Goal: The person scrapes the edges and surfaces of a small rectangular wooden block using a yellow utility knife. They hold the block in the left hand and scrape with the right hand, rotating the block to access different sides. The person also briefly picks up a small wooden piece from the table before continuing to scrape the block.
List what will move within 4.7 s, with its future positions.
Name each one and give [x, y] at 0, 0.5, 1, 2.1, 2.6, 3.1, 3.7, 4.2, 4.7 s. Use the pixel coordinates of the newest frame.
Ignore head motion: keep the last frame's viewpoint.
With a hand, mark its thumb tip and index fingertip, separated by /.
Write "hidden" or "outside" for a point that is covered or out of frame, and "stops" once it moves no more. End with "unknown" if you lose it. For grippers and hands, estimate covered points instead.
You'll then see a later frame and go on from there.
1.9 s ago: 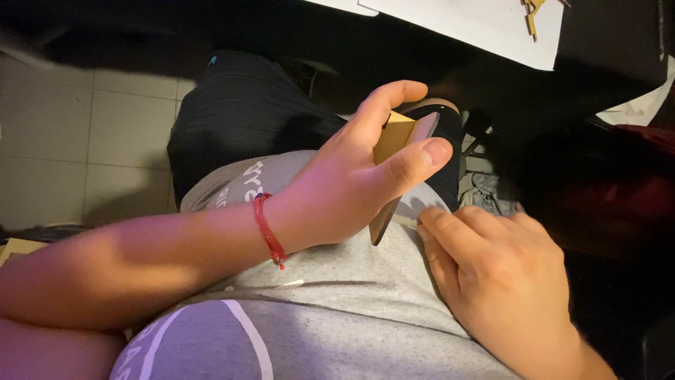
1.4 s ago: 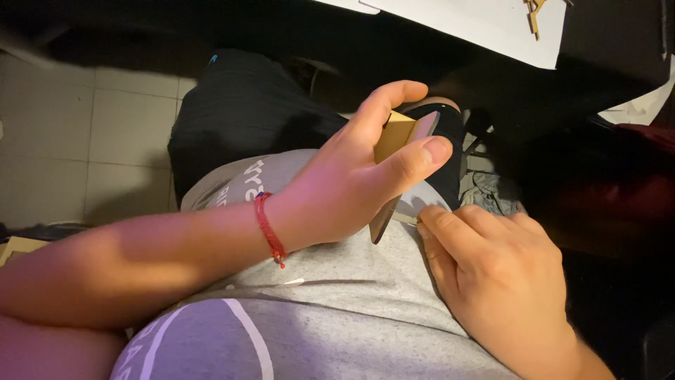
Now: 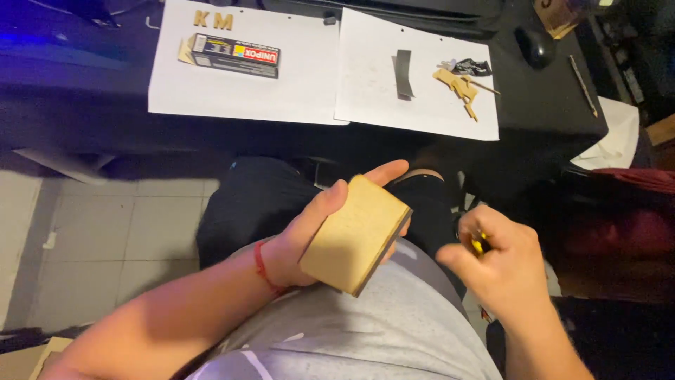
engraved wooden block: [356, 234] [365, 262] [366, 260] [430, 230] [442, 233] [476, 236] [414, 207] [394, 258] [393, 261]
yellow utility knife: [479, 242] [469, 278] [505, 304] [533, 275] [526, 263] [557, 269] [457, 264] [465, 255] [444, 253]
left hand: [342, 181]/[403, 167] [362, 211]/[441, 181] [377, 202]/[450, 198] [371, 308]/[396, 142] [420, 271]/[417, 176] [451, 288]/[457, 170] [383, 183]/[390, 134] [393, 241]/[411, 195] [398, 268]/[410, 206]
right hand: [435, 246]/[471, 251] [413, 278]/[417, 229] [434, 282]/[446, 269] [450, 291]/[504, 199] [454, 304]/[515, 182] [469, 283]/[537, 189] [407, 252]/[450, 210] [460, 262]/[451, 245] [473, 263]/[442, 244]

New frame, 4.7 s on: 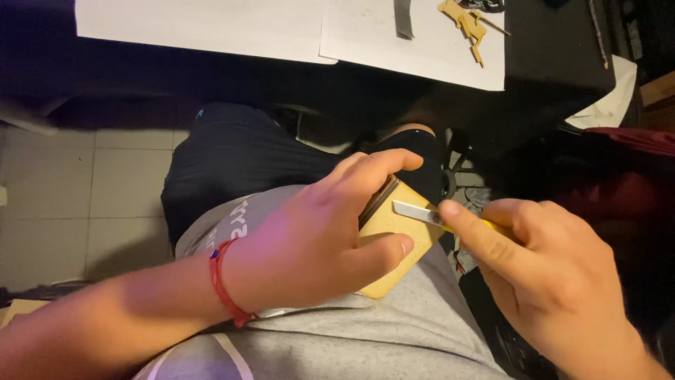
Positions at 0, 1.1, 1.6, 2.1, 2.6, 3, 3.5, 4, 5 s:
yellow utility knife: [451, 221] [444, 202] [441, 207] [480, 211] [430, 234] [431, 231] [432, 230] [425, 248] [420, 240]
left hand: [403, 243]/[417, 164] [392, 243]/[408, 162] [392, 244]/[405, 163] [385, 250]/[415, 160] [381, 255]/[413, 156] [380, 256]/[412, 156] [379, 258]/[408, 158] [379, 260]/[407, 158] [379, 253]/[402, 152]
right hand: [482, 232]/[452, 212] [476, 215]/[450, 190] [473, 219]/[448, 193] [491, 231]/[475, 185] [443, 242]/[427, 211] [444, 238]/[429, 206] [444, 243]/[433, 206] [440, 259]/[421, 223] [424, 250]/[426, 217]

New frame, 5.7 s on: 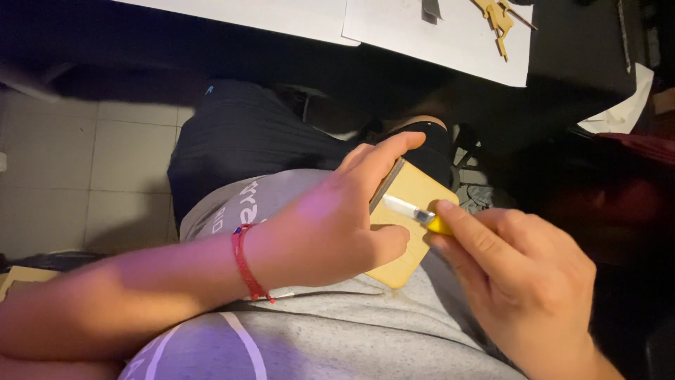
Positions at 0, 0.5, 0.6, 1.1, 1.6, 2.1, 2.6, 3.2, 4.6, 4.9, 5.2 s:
engraved wooden block: [409, 222] [405, 221] [406, 221] [406, 221] [405, 221] [405, 221] [406, 221] [407, 223] [393, 242] [373, 236] [366, 233]
yellow utility knife: [437, 223] [437, 218] [442, 216] [441, 216] [440, 219] [436, 220] [434, 222] [436, 222] [468, 207] [539, 194] [476, 216]
left hand: [393, 238]/[420, 139] [393, 237]/[418, 137] [395, 238]/[417, 139] [396, 236]/[417, 138] [397, 238]/[418, 138] [398, 237]/[418, 137] [399, 239]/[417, 139] [402, 238]/[418, 139] [396, 238]/[432, 176] [380, 233]/[415, 199] [347, 239]/[402, 173]
right hand: [439, 233]/[443, 206] [440, 231]/[443, 201] [448, 227]/[449, 198] [447, 228]/[448, 197] [448, 231]/[448, 199] [444, 231]/[443, 200] [441, 233]/[442, 202] [442, 235]/[444, 203] [483, 210]/[469, 184] [523, 219]/[510, 175] [459, 245]/[459, 205]

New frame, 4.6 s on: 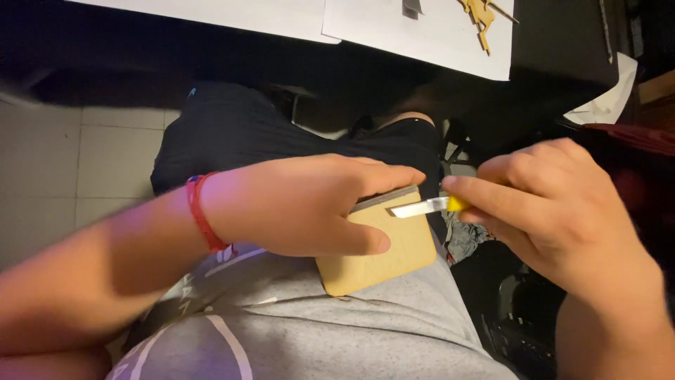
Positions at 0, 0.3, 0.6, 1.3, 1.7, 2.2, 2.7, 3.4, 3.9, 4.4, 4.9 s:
engraved wooden block: [380, 241] [359, 235] [352, 233] [351, 249] [353, 255] [355, 253] [355, 255] stops
yellow utility knife: [455, 203] [524, 188] [464, 211] [465, 231] [444, 219] [443, 217] [464, 228] [456, 217] [439, 203] [445, 239] [440, 226]
left hand: [381, 236]/[418, 173] [365, 232]/[401, 196] [332, 239]/[387, 171] [312, 241]/[387, 201] [327, 252]/[389, 233] [329, 250]/[385, 212] [331, 250]/[388, 217] [339, 254]/[397, 211] [335, 258]/[411, 197] [347, 260]/[390, 213] [345, 261]/[391, 220]
right hand: [469, 205]/[454, 180] [509, 214]/[496, 170] [448, 241]/[447, 201] [478, 242]/[452, 207] [455, 233]/[445, 196] [451, 230]/[448, 192] [476, 242]/[466, 204] [459, 227]/[467, 193] [446, 220]/[444, 180] [457, 250]/[444, 221] [453, 237]/[445, 208]

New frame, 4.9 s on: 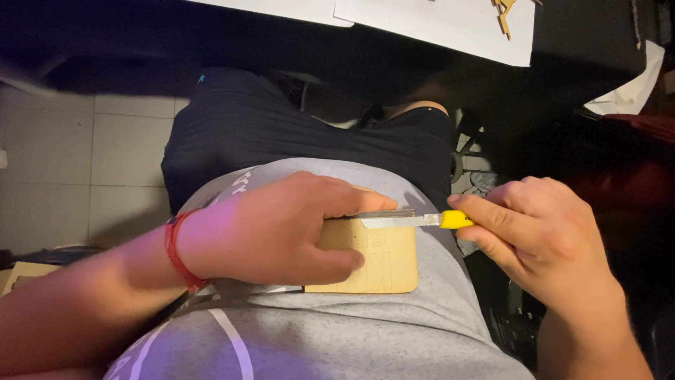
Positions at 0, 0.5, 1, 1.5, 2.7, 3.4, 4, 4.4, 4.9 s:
engraved wooden block: [364, 252] [365, 252] [366, 251] [367, 252] [361, 249] [379, 243] [365, 178] [381, 46] [394, 50]
yellow utility knife: [450, 220] [447, 223] [444, 214] [451, 216] [443, 223] [468, 210] [492, 236] [394, 186] [388, 190]
left hand: [350, 254]/[399, 213] [354, 255]/[401, 214] [352, 254]/[403, 211] [354, 252]/[403, 213] [332, 199]/[391, 216] [353, 186]/[396, 206] [340, 106]/[372, 143] outside/[321, 20] outside/[318, 28]
right hand: [464, 231]/[456, 201] [461, 235]/[451, 207] [456, 225]/[451, 194] [461, 227]/[459, 195] [467, 234]/[448, 205] [484, 223]/[479, 192] [488, 265]/[473, 232] [404, 214]/[386, 180] [397, 217]/[384, 179]

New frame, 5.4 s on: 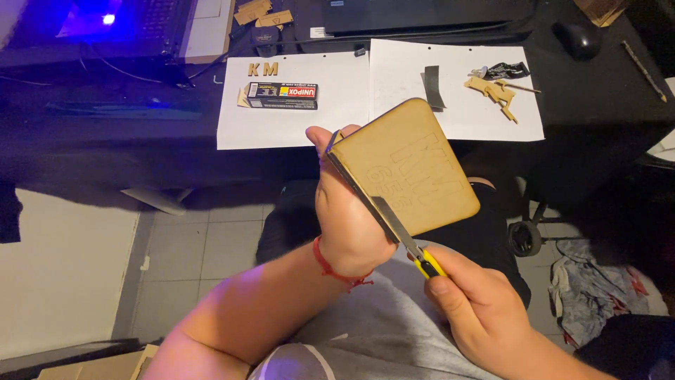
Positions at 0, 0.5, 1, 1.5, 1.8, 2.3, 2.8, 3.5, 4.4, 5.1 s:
engraved wooden block: [403, 171] [398, 170] [397, 170] [405, 178] [404, 177] [395, 174] [398, 177] [400, 180] [409, 192] [363, 226]
yellow utility knife: [426, 263] [436, 264] [432, 267] [433, 274] [438, 273] [440, 275] [437, 275] [441, 274] [434, 296] [452, 308]
left hand: [310, 137]/[366, 155] [295, 145]/[357, 166] [294, 147]/[353, 162] [304, 152]/[364, 174] [303, 149]/[363, 170] [290, 150]/[352, 168] [294, 154]/[353, 172] [299, 153]/[358, 174] [305, 164]/[368, 188] [267, 227]/[349, 219]
right hand: [436, 284]/[416, 252] [444, 285]/[431, 250] [443, 289]/[427, 257] [444, 297]/[421, 264] [449, 298]/[433, 263] [450, 297]/[435, 265] [447, 297]/[434, 264] [452, 292]/[438, 261] [448, 310]/[417, 291] [469, 316]/[417, 274]

